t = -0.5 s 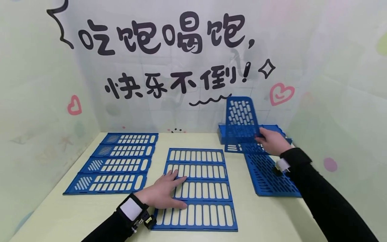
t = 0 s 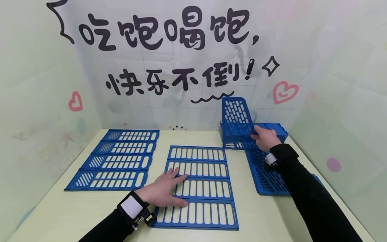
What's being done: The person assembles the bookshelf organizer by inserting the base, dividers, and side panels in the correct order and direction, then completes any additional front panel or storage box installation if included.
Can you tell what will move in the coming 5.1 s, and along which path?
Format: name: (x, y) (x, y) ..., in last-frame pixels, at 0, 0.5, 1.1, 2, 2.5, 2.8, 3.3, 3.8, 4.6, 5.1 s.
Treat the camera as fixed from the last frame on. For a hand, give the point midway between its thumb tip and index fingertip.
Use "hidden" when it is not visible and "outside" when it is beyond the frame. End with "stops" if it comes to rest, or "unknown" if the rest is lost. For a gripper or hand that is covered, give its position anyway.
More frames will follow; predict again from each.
blue L-shaped divider: (240, 128) (241, 131) (222, 133) (188, 131) (185, 127) stops
blue L-shaped divider: (268, 175) (268, 175) (268, 175) (268, 175) (268, 175) (268, 175) (271, 171) (269, 170) (273, 161) (247, 138)
right hand: (247, 135) (251, 136) (231, 136) (196, 137) (201, 127) (239, 136) (273, 180) (273, 180) (276, 168) (253, 148)

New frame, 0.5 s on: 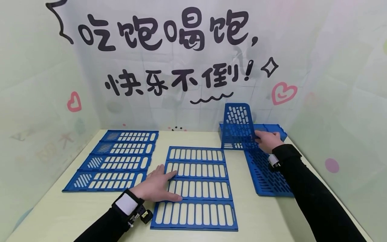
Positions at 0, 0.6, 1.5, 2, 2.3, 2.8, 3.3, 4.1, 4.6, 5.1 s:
blue L-shaped divider: (240, 132) (221, 133) (188, 132) (184, 127) stops
blue L-shaped divider: (267, 176) (267, 176) (267, 176) (267, 176) (267, 176) (270, 172) (268, 170) (273, 161) (247, 139) (246, 139)
right hand: (250, 137) (230, 136) (195, 138) (201, 128) (238, 137) (272, 181) (272, 181) (275, 169) (252, 149) (252, 148)

